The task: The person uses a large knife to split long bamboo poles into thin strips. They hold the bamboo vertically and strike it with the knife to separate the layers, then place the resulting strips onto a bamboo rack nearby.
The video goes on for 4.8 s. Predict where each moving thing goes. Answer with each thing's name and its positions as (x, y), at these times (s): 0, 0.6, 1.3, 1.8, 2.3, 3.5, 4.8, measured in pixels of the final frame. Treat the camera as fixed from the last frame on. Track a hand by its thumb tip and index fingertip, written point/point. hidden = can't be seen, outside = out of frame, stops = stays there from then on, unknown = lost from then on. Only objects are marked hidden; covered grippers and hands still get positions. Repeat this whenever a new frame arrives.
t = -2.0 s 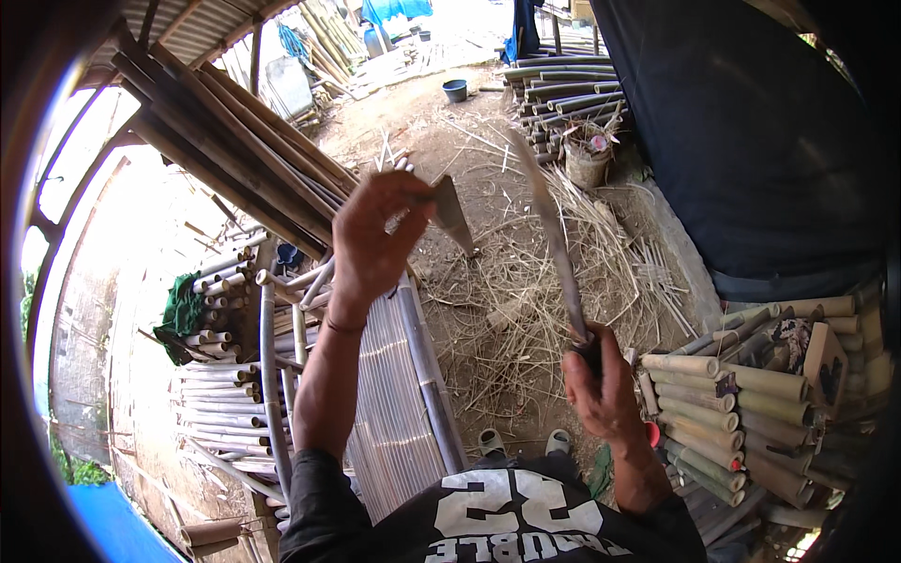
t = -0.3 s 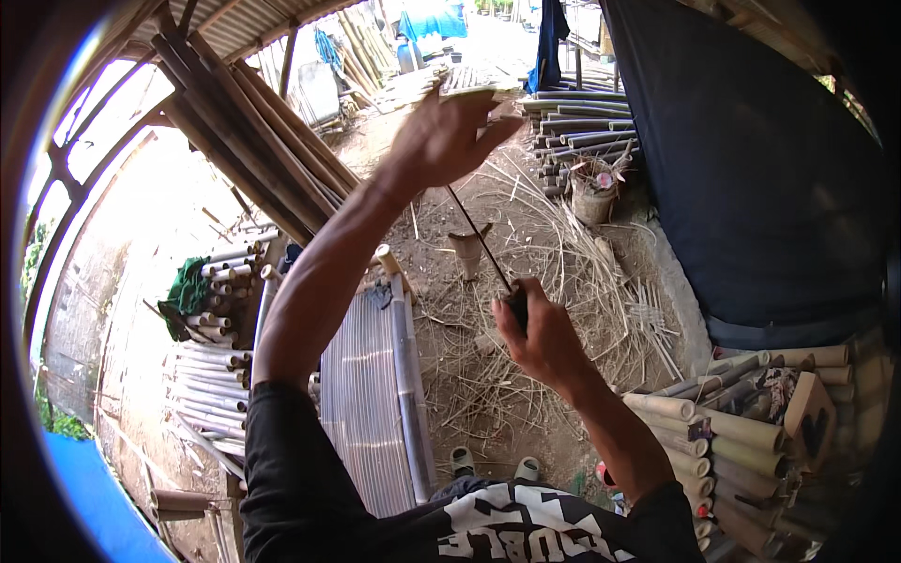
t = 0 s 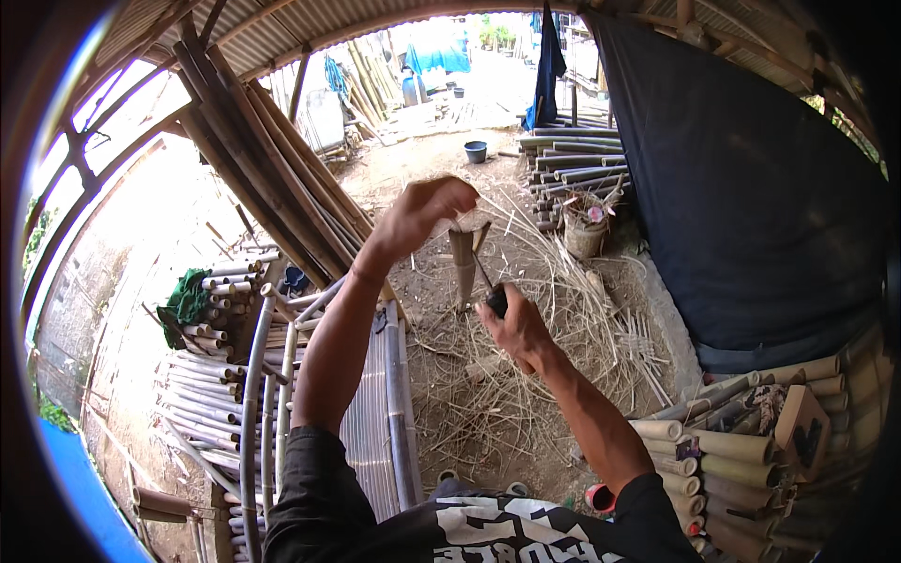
large knife with wooden handle: (481, 270) (431, 225) (426, 220) (435, 177) (454, 205) (505, 221) (506, 350)
long bamboo slat: (463, 262) (409, 233) (371, 206) (406, 206) (431, 220) (489, 206) (485, 264)
thin dark bamboo strip: hidden hidden (440, 142) (417, 129) (442, 153) (502, 185) (495, 250)
left hand: (475, 207)/(480, 203) (423, 164)/(415, 165) (406, 141)/(374, 105) (414, 73)/(408, 78) (433, 72)/(428, 80) (503, 148)/(503, 153) (494, 242)/(494, 246)
right hand: (480, 304)/(495, 301) (426, 247)/(439, 249) (418, 238)/(435, 240) (419, 194)/(441, 204) (443, 222)/(464, 232) (504, 229)/(515, 237) (506, 357)/(513, 363)

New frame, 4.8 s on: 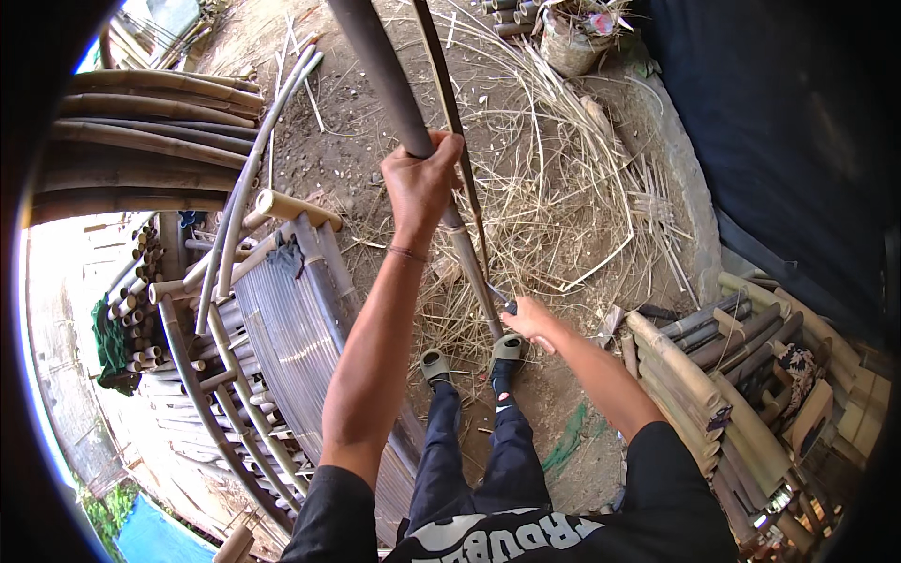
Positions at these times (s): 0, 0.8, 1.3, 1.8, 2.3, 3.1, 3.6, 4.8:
large knife with wooden handle: (500, 297) (491, 319) (488, 313) (496, 328) (494, 331) (469, 346) (637, 350) (214, 455)
long bamboo slat: (443, 200) (429, 191) (411, 200) (397, 212) (391, 216) (295, 370) (205, 398) hidden
thin dark bamboo strip: (462, 155) (442, 178) (418, 181) (404, 193) (401, 196) (311, 334) (198, 350) hidden
left hand: (456, 137)/(454, 141) (421, 99)/(416, 111) (388, 111)/(383, 121) (367, 120)/(365, 129) (351, 127)/(351, 126) (103, 342)/(110, 368) (164, 375)/(165, 370) unknown
right hand: (502, 314)/(514, 317) (492, 328)/(498, 326) (496, 324)/(500, 316) (503, 341)/(512, 345) (498, 346)/(508, 345) (492, 372)/(499, 362) (626, 369)/(634, 366) (251, 505)/(257, 475)

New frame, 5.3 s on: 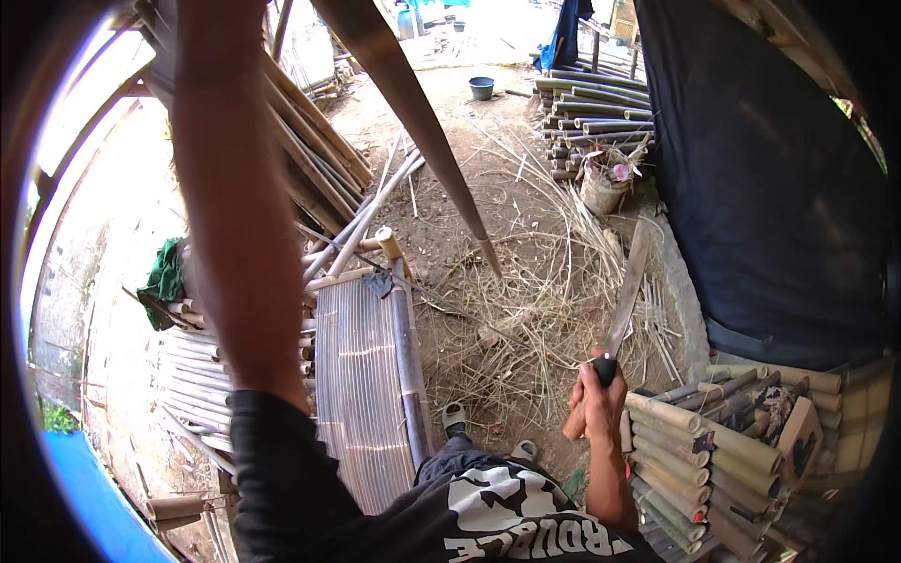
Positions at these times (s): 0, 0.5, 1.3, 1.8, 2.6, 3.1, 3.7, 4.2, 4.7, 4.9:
large knife with wooden handle: (622, 312) (644, 343) (602, 321) (629, 288) (661, 241) (564, 231) (556, 205) (537, 226) (567, 146) (552, 218)
long bamboo slat: (420, 120) (542, 199) (593, 286) (611, 259) (638, 222) (571, 210) (550, 191) (562, 161) (555, 215) (536, 224)
right hand: (585, 366)/(591, 351) (616, 402)/(623, 384) (603, 419)/(623, 381) (621, 376)/(637, 353) (656, 299)/(672, 296) (560, 274)/(573, 270) (565, 247)/(585, 244) (526, 231)/(538, 239) (574, 192)/(598, 208) (543, 245)/(563, 252)

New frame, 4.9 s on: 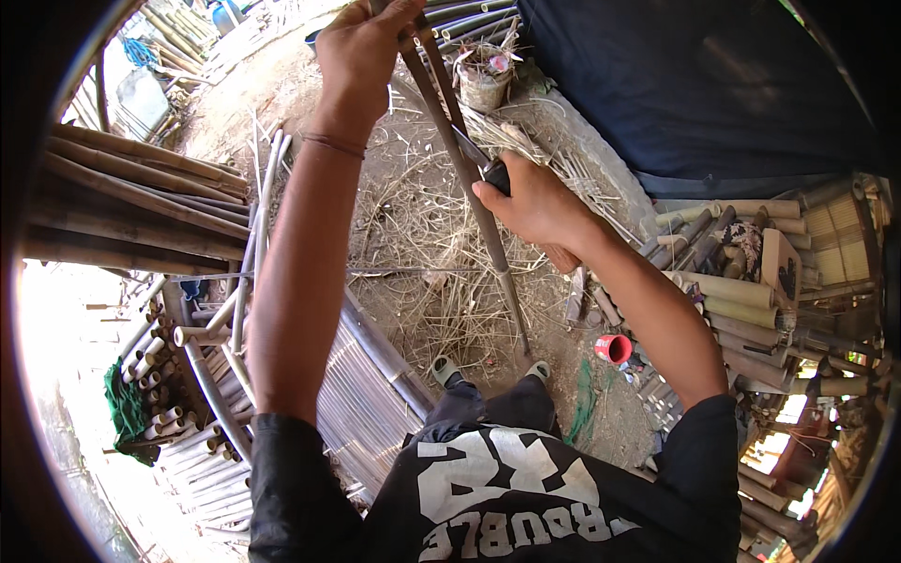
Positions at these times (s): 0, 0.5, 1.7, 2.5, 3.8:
large knife with wooden handle: (472, 149) (476, 191) (494, 300) (504, 304) (549, 343)
long bamboo slat: (462, 169) (433, 147) (483, 205) (507, 251) (424, 337)
left hand: outside outside/(407, 8) (477, 195)/(472, 206) (513, 251)/(507, 250) (171, 339)/(184, 322)
right hand: (476, 187)/(501, 184) (479, 223)/(499, 233) (516, 336)/(527, 335) (519, 340)/(530, 336) (562, 351)/(564, 355)

